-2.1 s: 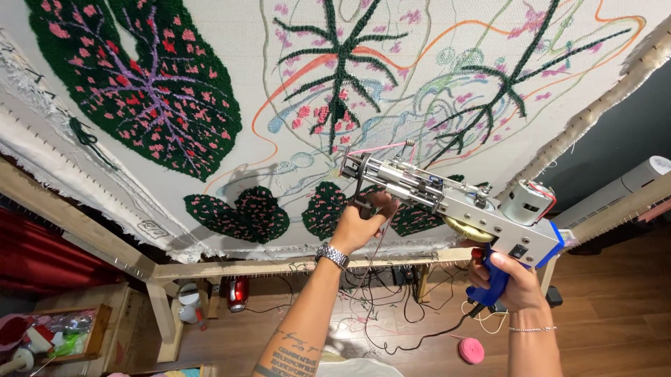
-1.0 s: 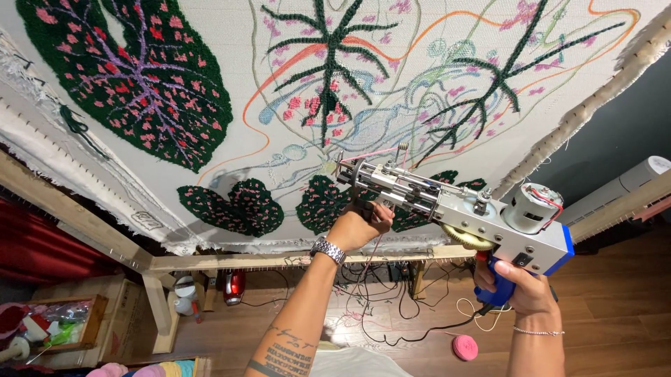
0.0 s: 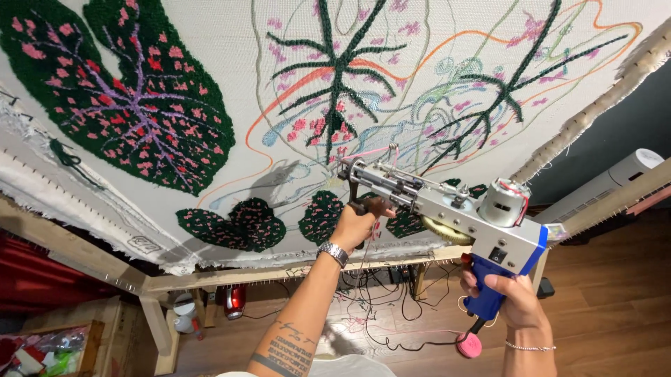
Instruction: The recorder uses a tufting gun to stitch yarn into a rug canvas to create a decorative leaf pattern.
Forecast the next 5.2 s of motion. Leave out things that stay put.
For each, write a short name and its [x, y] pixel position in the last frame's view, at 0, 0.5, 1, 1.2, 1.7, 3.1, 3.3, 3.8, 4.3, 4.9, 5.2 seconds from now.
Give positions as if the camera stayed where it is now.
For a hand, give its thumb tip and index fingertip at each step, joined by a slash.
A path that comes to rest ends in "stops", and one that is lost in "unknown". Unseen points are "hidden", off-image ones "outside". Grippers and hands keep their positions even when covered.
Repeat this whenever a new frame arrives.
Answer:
silver and blue tufting gun: [455, 213] [461, 213] [453, 203] [450, 202] [430, 193] [450, 204] [466, 212] [469, 212] [457, 206] [448, 204] [430, 191]
left hand: [379, 211]/[390, 211] [386, 196]/[389, 194] [385, 188]/[386, 184] [381, 185]/[387, 183] [381, 172]/[375, 172] [390, 180]/[392, 175] [402, 186]/[407, 186] [407, 190]/[406, 194] [401, 194]/[401, 191] [397, 184]/[396, 185] [387, 175]/[383, 174]
right hand: [490, 279]/[475, 251] [462, 261]/[465, 263] [449, 247]/[451, 248] [446, 246]/[451, 246] [416, 234]/[421, 234] [446, 250]/[454, 243] [464, 263]/[469, 256] [468, 263]/[474, 255] [456, 255]/[460, 248] [443, 249]/[448, 245] [421, 235]/[423, 229]

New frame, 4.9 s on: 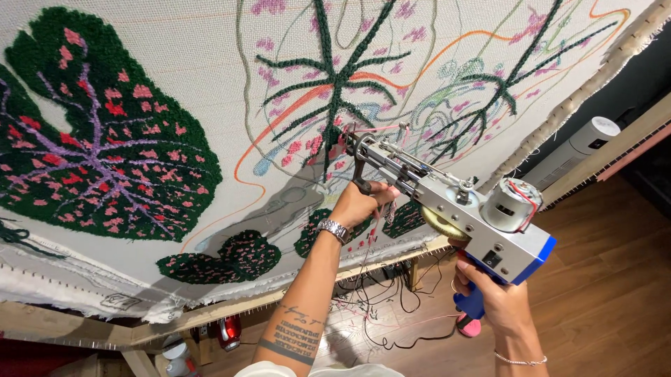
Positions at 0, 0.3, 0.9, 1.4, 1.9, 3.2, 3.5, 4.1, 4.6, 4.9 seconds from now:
silver and blue tufting gun: [457, 212] [436, 200] [438, 195] [472, 213] [502, 231] stops
left hand: [397, 194]/[393, 193] [383, 184]/[376, 181] [383, 174]/[377, 170] [407, 191]/[402, 196] [425, 202]/[427, 201] [410, 216]/[415, 206] [413, 217]/[415, 206] [416, 213]/[421, 206] [414, 214]/[419, 206] [421, 214]/[417, 208]
right hand: [463, 264]/[465, 258] [440, 255]/[440, 247] [441, 249]/[442, 239] [482, 271]/[483, 260] [519, 292]/[516, 269] [506, 290]/[491, 269] [508, 290]/[497, 267] [507, 287]/[499, 267] [508, 288]/[491, 265] [511, 290]/[491, 267]

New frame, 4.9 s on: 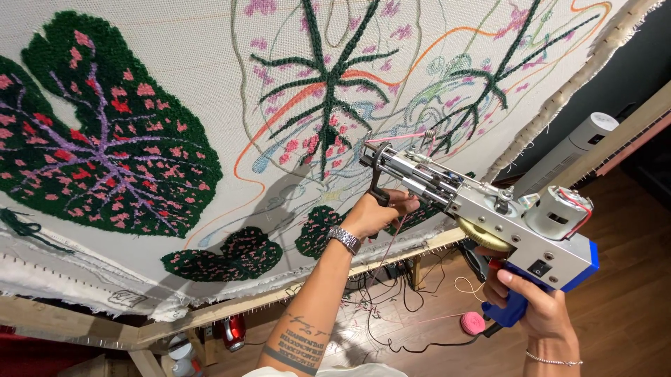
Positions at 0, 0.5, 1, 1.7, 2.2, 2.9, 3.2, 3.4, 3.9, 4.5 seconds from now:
silver and blue tufting gun: [490, 217] [479, 210] [463, 201] [440, 190] [435, 187] [451, 192] [481, 203] [498, 204] [501, 209] [506, 209]
left hand: [416, 205]/[412, 200] [407, 201]/[409, 200] [388, 203]/[395, 198] [385, 183]/[381, 180] [380, 176]/[372, 175] [391, 176]/[376, 165] [406, 181]/[407, 193] [418, 178]/[417, 191] [395, 178]/[397, 174] [368, 159]/[367, 160]
right hand: [503, 275]/[484, 254] [493, 267]/[479, 246] [480, 257]/[478, 254] [447, 245]/[447, 228] [441, 241]/[435, 232] [462, 246]/[457, 230] [497, 264]/[492, 251] [511, 264]/[502, 246] [514, 268]/[508, 240] [521, 269]/[512, 239]

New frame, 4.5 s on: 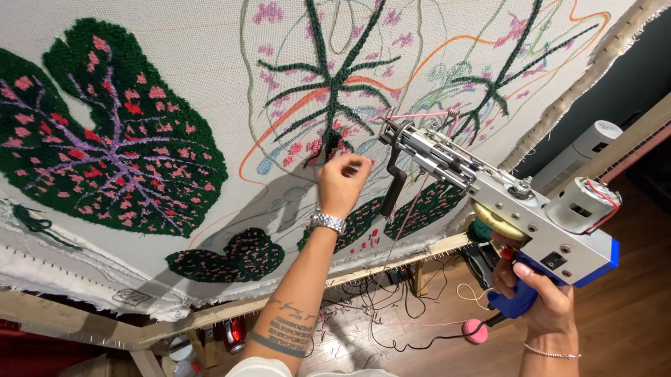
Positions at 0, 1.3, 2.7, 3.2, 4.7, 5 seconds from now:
silver and blue tufting gun: [505, 210] [495, 210] [494, 214] [491, 214] stops
left hand: [370, 162]/[369, 164] [343, 157]/[337, 155] [348, 143]/[345, 141] [351, 148]/[340, 142] [336, 135]/[332, 131] [365, 177]/[358, 174]
right hand: [520, 268]/[512, 239] [513, 268]/[506, 247] [513, 274]/[506, 248] [511, 274]/[506, 249] [511, 277]/[507, 257] [513, 278]/[504, 262]

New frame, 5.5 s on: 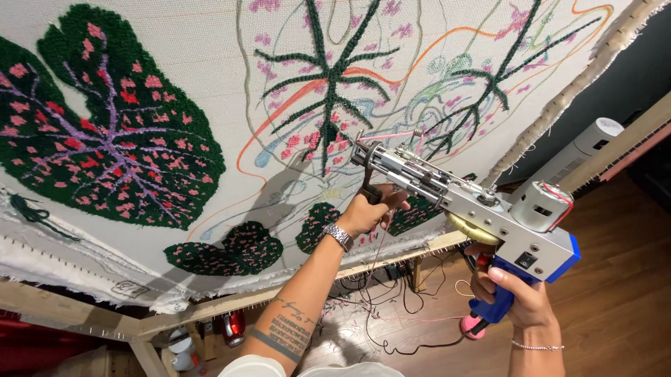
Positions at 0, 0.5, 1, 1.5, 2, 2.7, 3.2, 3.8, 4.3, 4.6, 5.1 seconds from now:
silver and blue tufting gun: [477, 213] [486, 215] [483, 215] [473, 207] [466, 202] [435, 196] [436, 195] [445, 197] [470, 211] [488, 213] [491, 213]
left hand: [404, 197]/[405, 210] [407, 198]/[413, 204] [406, 208]/[407, 209] [400, 196]/[408, 192] [401, 190]/[405, 190] [382, 177]/[374, 179] [379, 175]/[370, 177] [376, 176]/[381, 169] [406, 185]/[408, 190] [422, 187]/[418, 188] [416, 197]/[420, 193]
right hand: [493, 273]/[476, 254] [498, 274]/[480, 259] [499, 276]/[478, 258] [490, 268]/[480, 249] [484, 261]/[476, 240] [440, 248]/[437, 229] [441, 254]/[434, 240] [451, 250]/[449, 231] [486, 264]/[486, 246] [502, 272]/[494, 249] [511, 273]/[504, 246]

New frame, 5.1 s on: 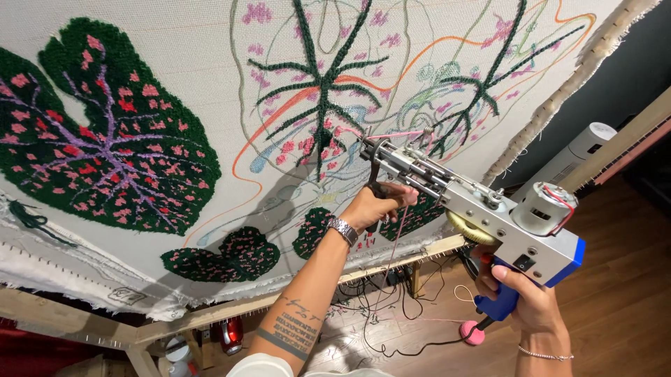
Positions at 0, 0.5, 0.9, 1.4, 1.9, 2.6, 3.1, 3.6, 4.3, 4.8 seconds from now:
silver and blue tufting gun: [478, 212] [488, 222] [495, 223] [490, 218] [475, 209] [462, 199] [434, 194] [432, 186] [423, 202] [423, 203]
left hand: [406, 198]/[410, 194] [407, 209]/[417, 201] [414, 210]/[424, 203] [419, 206]/[421, 206] [402, 205]/[410, 201] [395, 191]/[400, 190] [390, 179]/[392, 179] [381, 173]/[381, 176] [370, 185]/[366, 173] [373, 181]/[368, 174]
right hand: [499, 269]/[492, 243] [511, 278]/[497, 253] [520, 276]/[507, 257] [519, 272]/[507, 243] [503, 265]/[489, 238] [485, 253]/[468, 235] [450, 253]/[450, 230] [438, 235]/[424, 227] [426, 259]/[423, 245] [427, 260]/[425, 242]

